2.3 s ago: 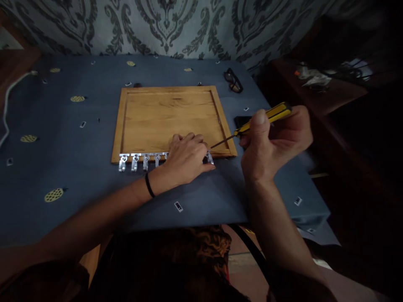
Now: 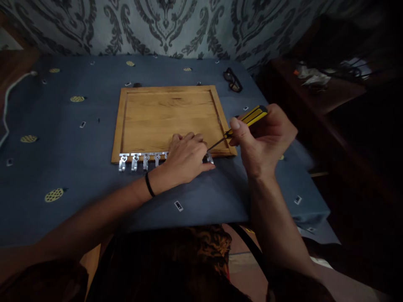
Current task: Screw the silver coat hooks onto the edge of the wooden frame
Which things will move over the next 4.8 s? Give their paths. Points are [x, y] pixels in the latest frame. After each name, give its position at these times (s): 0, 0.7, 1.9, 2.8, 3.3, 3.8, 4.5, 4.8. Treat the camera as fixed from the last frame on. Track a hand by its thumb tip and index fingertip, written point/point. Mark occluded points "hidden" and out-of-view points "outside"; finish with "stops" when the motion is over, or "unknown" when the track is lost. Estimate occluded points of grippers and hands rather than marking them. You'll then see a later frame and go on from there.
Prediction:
right hand: [222, 121]/[244, 128] [231, 122]/[229, 116] [244, 109]/[244, 125] [242, 113]/[244, 127] [239, 116]/[240, 128] [226, 125]/[240, 130] [237, 113]/[248, 128] [226, 119]/[242, 130]

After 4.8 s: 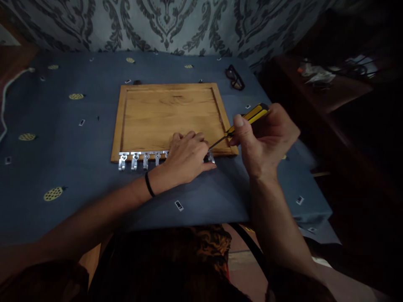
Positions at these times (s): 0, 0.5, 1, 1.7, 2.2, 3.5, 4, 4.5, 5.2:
yellow and black screwdriver: [239, 127] [239, 128] [251, 125] [239, 127] [238, 127] [239, 126] [237, 127] [236, 127] [250, 124]
right hand: [228, 117]/[245, 129] [229, 124]/[233, 123] [254, 110]/[261, 126] [225, 121]/[241, 128] [219, 130]/[228, 128] [220, 124]/[231, 125] [218, 129]/[227, 125] [213, 131]/[227, 130] [245, 117]/[238, 122]

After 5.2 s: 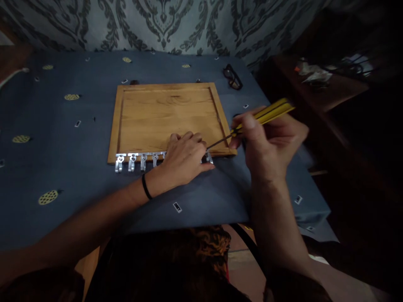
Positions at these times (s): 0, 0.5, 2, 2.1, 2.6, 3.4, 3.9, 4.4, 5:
yellow and black screwdriver: [248, 125] [239, 125] [232, 135] [233, 135] [234, 134] [256, 136] [256, 135] [247, 132] [241, 125]
right hand: [242, 117]/[236, 123] [228, 120]/[227, 128] [271, 87]/[243, 139] [262, 89]/[242, 139] [260, 91]/[245, 138] [288, 102]/[273, 140] [327, 87]/[271, 140] [338, 83]/[254, 135] [273, 91]/[243, 124]

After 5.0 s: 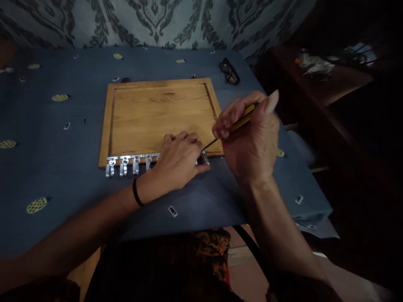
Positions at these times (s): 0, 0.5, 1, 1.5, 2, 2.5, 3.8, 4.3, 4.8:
yellow and black screwdriver: [235, 125] [247, 128] [245, 129] [239, 130] [229, 130] [229, 136] [267, 126] [244, 134] [240, 132]
right hand: [269, 86]/[238, 123] [331, 65]/[259, 128] [328, 73]/[255, 131] [269, 97]/[244, 134] [241, 104]/[220, 132] [225, 139]/[217, 136] [286, 101]/[263, 117] [246, 116]/[243, 128] [240, 113]/[240, 129]

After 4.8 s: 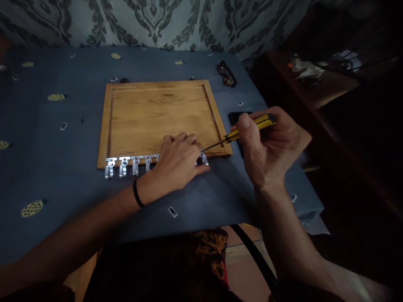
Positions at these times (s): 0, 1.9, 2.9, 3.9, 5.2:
small dark screw: [82, 121] [70, 118] [100, 128] [200, 154] [201, 155]
left hand: [205, 166]/[197, 155] [80, 120]/[86, 122] [114, 128]/[114, 128] [195, 151]/[201, 152] [196, 152]/[200, 151]
right hand: [239, 116]/[238, 131] [223, 117]/[237, 129] [235, 118]/[239, 133] stops

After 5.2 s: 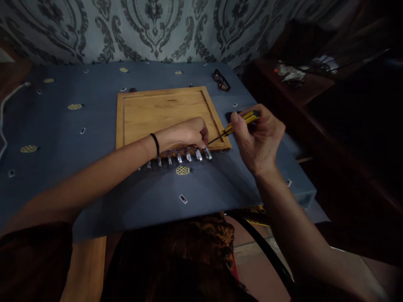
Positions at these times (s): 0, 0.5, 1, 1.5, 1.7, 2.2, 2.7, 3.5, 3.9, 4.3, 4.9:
left hand: [201, 148]/[204, 146] [204, 147]/[205, 145] [204, 148]/[202, 147] [203, 147]/[201, 146] [204, 148]/[201, 147] [204, 148]/[202, 147] [206, 148]/[203, 146] [212, 159]/[200, 144] stops
right hand: [231, 112]/[238, 129] [231, 113]/[236, 127] [232, 113]/[239, 128] [232, 112]/[238, 127] [231, 113]/[238, 128] [231, 113]/[238, 128] [233, 112]/[240, 127] [234, 114]/[240, 128] [232, 115]/[237, 127] [234, 116]/[238, 128] [236, 118]/[235, 127]

